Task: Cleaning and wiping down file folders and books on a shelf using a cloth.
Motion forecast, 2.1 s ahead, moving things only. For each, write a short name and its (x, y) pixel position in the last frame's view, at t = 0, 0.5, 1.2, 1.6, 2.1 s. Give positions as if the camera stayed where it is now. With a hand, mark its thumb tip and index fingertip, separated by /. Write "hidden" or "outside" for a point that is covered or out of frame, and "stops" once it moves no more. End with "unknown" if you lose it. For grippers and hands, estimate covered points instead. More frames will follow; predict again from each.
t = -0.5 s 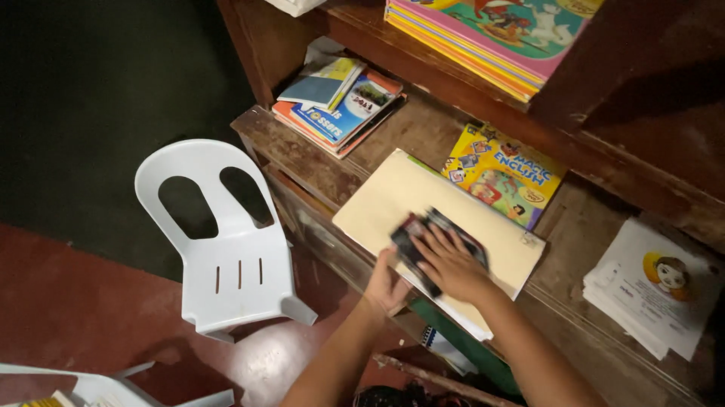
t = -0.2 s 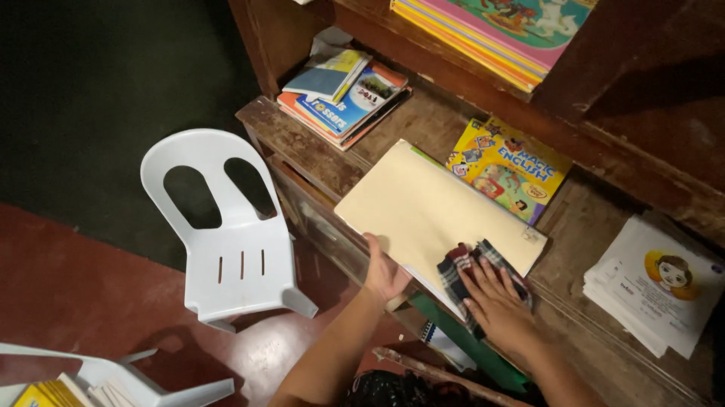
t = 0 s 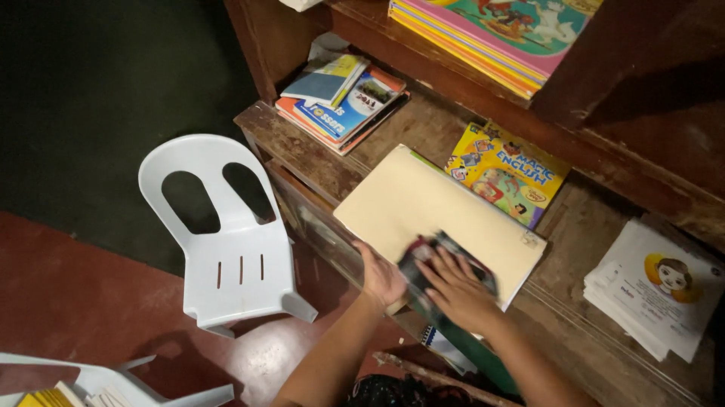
dark plaid cloth: (446, 271) (411, 196) (478, 278) (492, 254) (493, 227)
left hand: (351, 241)/(401, 227) (382, 233)/(414, 234) (379, 232)/(411, 234) (373, 236)/(411, 235) (373, 240)/(407, 243)
right hand: (431, 287)/(420, 262) (391, 203)/(393, 181) (449, 282)/(463, 251) (469, 257)/(487, 230) (464, 226)/(480, 201)

